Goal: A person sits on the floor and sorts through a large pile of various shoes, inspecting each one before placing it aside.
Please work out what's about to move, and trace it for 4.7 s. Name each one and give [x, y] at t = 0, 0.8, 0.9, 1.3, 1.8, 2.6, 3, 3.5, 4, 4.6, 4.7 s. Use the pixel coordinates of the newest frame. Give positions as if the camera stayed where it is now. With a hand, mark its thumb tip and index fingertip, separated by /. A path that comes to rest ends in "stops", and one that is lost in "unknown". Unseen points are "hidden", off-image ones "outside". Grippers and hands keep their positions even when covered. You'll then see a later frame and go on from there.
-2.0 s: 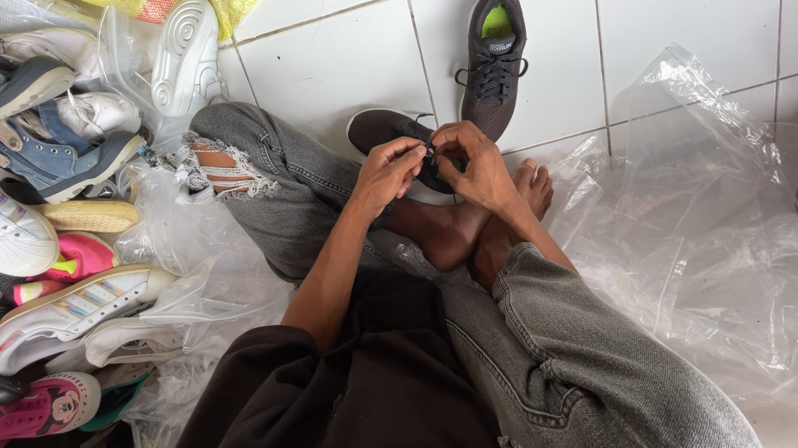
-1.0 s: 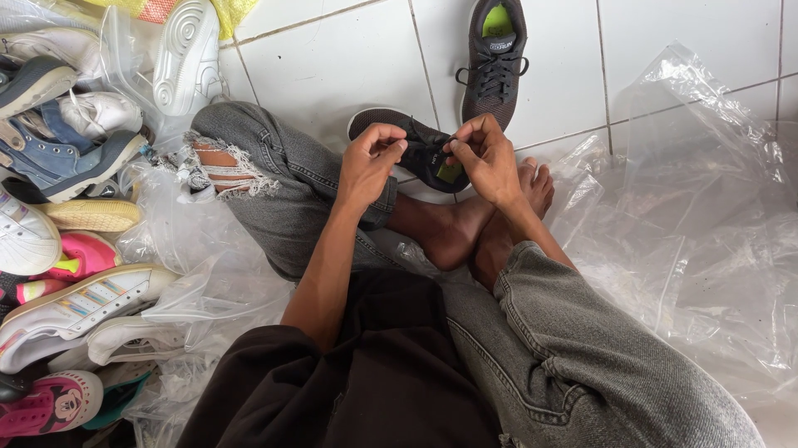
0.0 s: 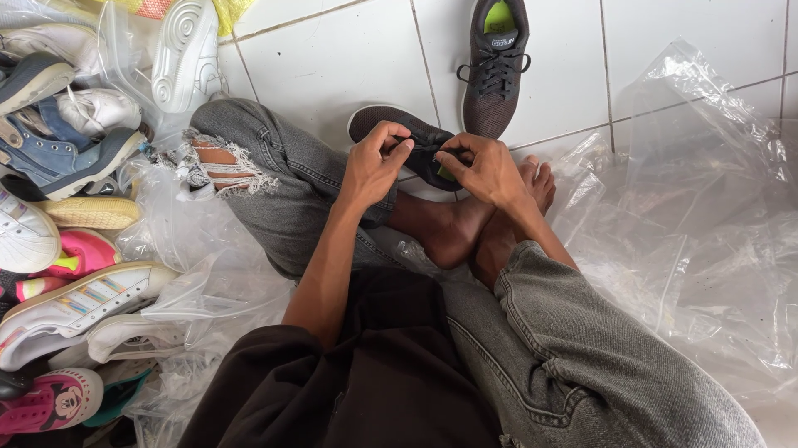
dark sneaker with green insole: [411, 144] [411, 143] [411, 144] [411, 143] [411, 145] [419, 145] [422, 147] [433, 117] [457, 92] [467, 81] [465, 75]
dark sneaker with green insole: [495, 65] [495, 65] [495, 65] [495, 65] [495, 65] [495, 65] [495, 65] [424, 21] [387, 70] [409, 104] [402, 106]
left hand: [406, 145]/[407, 137] [412, 145]/[411, 144] [409, 142]/[410, 143] [408, 151]/[404, 143] [408, 143]/[405, 141] [368, 119]/[370, 107] [451, 67]/[499, 24] [419, 43]/[402, 43] [412, 122]/[397, 105] [455, 185]/[450, 131] [456, 191]/[445, 145]
right hand: [441, 158]/[443, 154] [443, 161]/[440, 168] [442, 157]/[439, 166] [445, 156]/[444, 166] [439, 154]/[442, 169] [457, 195]/[457, 180] [463, 184]/[458, 172] [442, 174]/[462, 157] [459, 157]/[479, 144] [458, 148]/[481, 139] [449, 148]/[476, 138]

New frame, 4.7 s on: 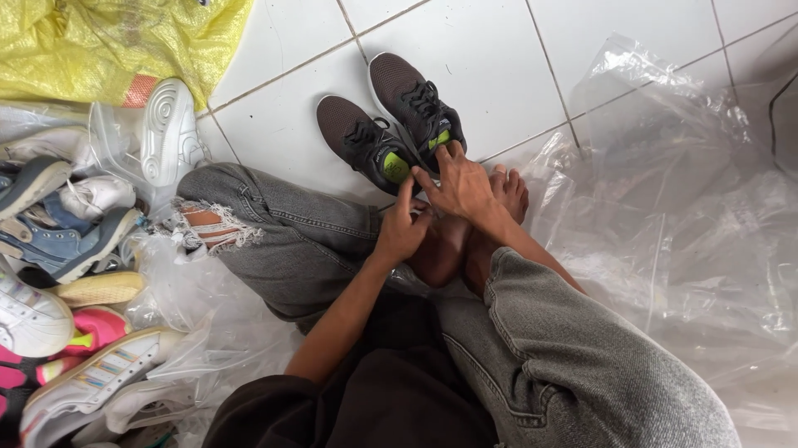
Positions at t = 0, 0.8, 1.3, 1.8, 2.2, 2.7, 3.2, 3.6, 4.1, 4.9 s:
dark sneaker with green insole: [418, 106] [415, 111] [413, 114] [459, 71] [508, 50] [507, 50] outside [588, 2] [588, 5] [583, 20]
dark sneaker with green insole: [364, 143] [372, 141] [371, 145] [408, 103] [455, 78] [454, 79] [522, 18] [527, 28] [526, 28] [525, 40]
left hand: [429, 211]/[411, 171] [418, 204]/[415, 204] [422, 203]/[416, 198] [409, 194]/[406, 209] [414, 195]/[408, 211] [416, 197]/[410, 211] [416, 198]/[407, 213] [417, 199]/[410, 212] [416, 198]/[412, 211] [248, 210]/[239, 194]
right hand: [417, 173]/[441, 159] [409, 183]/[441, 154] [416, 176]/[435, 146] [458, 145]/[476, 137] [493, 113]/[509, 100] [491, 116]/[512, 96] [566, 53]/[587, 42] [563, 62]/[590, 55] [563, 65]/[586, 57] [387, 178]/[397, 143]

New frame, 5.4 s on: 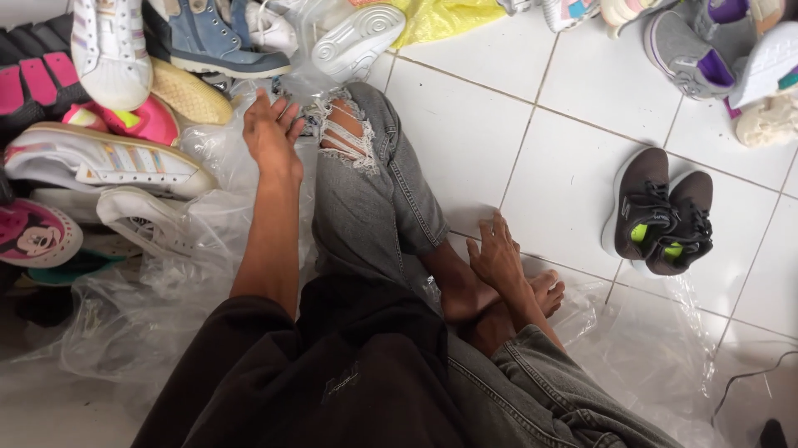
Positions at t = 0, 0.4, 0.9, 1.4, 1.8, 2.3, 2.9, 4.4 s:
small blue denim boot: [214, 40] [214, 40] [222, 52] [302, 73] [467, 167] [500, 208] [493, 199] [498, 206]
left hand: [259, 92]/[269, 100] [277, 49]/[280, 72] [266, 65]/[262, 76] [313, 105]/[323, 101] [430, 179]/[438, 187] [468, 201]/[454, 199] [461, 185]/[461, 182] [421, 60]/[415, 55]
right hand: [466, 240]/[480, 222] [470, 242]/[481, 223] [471, 242]/[481, 220] [468, 238]/[481, 221] [495, 214]/[495, 201] [524, 220]/[550, 201] [514, 232]/[545, 215] [514, 226]/[532, 224]

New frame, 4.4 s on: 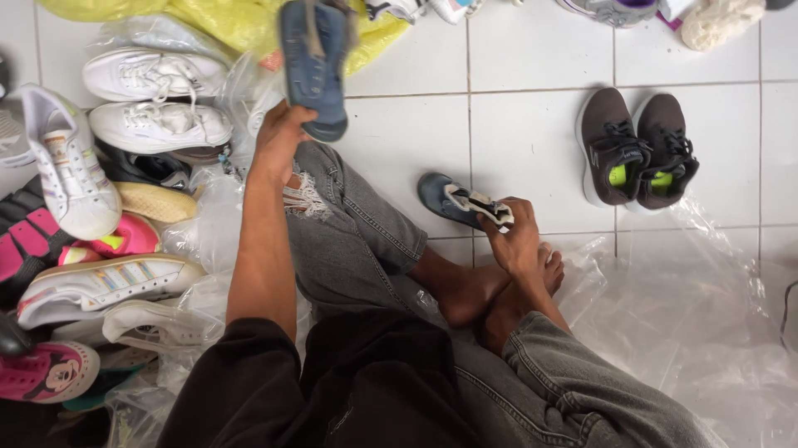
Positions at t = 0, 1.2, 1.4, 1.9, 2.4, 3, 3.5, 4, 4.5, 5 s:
small blue denim boot: [461, 203] [472, 201] [467, 202] [490, 185] [493, 179] [489, 179] [494, 180] [487, 173] [483, 175] [492, 183]
small blue denim boot: [314, 65] [500, 166] [491, 170] [524, 169] [532, 164] stops
left hand: [322, 108]/[321, 103] [450, 163]/[437, 162] [447, 163]/[439, 165] [452, 155]/[448, 161] [455, 173]/[453, 160] [465, 214]/[467, 187] [488, 214]/[499, 174] [490, 203]/[496, 174] [485, 201]/[484, 196] [434, 121]/[439, 143]
right hand: [481, 218]/[499, 209] [491, 227]/[535, 179] [487, 227]/[511, 190] [507, 207]/[528, 199] [501, 208]/[527, 180] [522, 211]/[532, 186] stops

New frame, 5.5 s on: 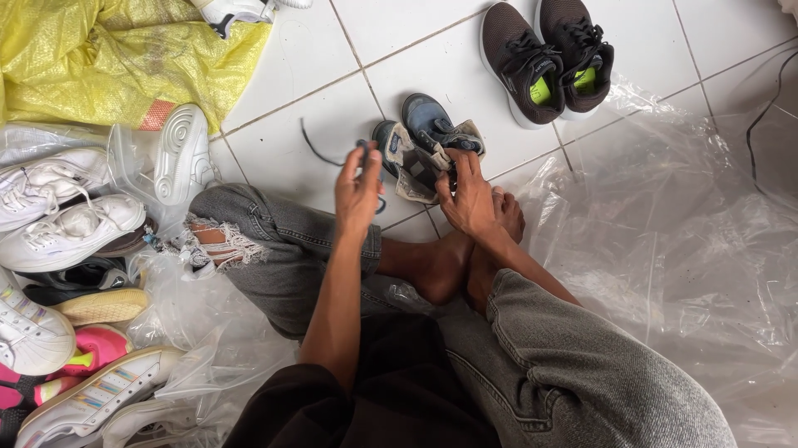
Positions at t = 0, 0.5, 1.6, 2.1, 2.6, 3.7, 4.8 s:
blue shoelace: [362, 164] [373, 180] [362, 184] [354, 179] [347, 170] [347, 165] [347, 172]
left hand: [374, 156]/[376, 150] [400, 179]/[401, 171] [396, 184]/[391, 182] [384, 169]/[387, 182] [348, 163]/[357, 171] [379, 175]/[389, 170] [397, 172]/[409, 188]
right hand: [443, 175]/[444, 151] [442, 179]/[441, 154] [572, 85]/[581, 71] [484, 161]/[480, 147] [373, 102]/[374, 116] [426, 110]/[416, 111] [390, 152]/[387, 136]

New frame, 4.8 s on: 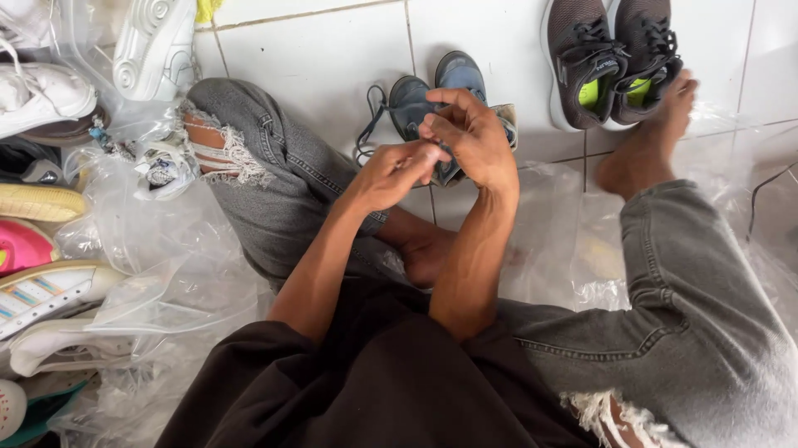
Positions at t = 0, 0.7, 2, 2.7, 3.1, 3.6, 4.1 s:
small blue denim boot: [416, 118] [416, 118] [416, 118] [416, 118] [416, 118] [424, 94] [426, 95]
small blue denim boot: [469, 90] [469, 90] [469, 90] [491, 81] [496, 64] stops
blue shoelace: [373, 127] [403, 130] [383, 129] [393, 130] stops
left hand: [433, 146]/[437, 165] [388, 86]/[400, 80] [401, 115]/[402, 130] [389, 104]/[398, 108] [397, 98]/[396, 111] [403, 106]/[402, 106] [403, 102]/[402, 105]
right hand: [429, 118]/[428, 96] [416, 152]/[418, 149] [460, 142]/[488, 121] [469, 124]/[479, 105] [473, 70]/[467, 68] [431, 117]/[425, 96] [436, 113]/[426, 97]

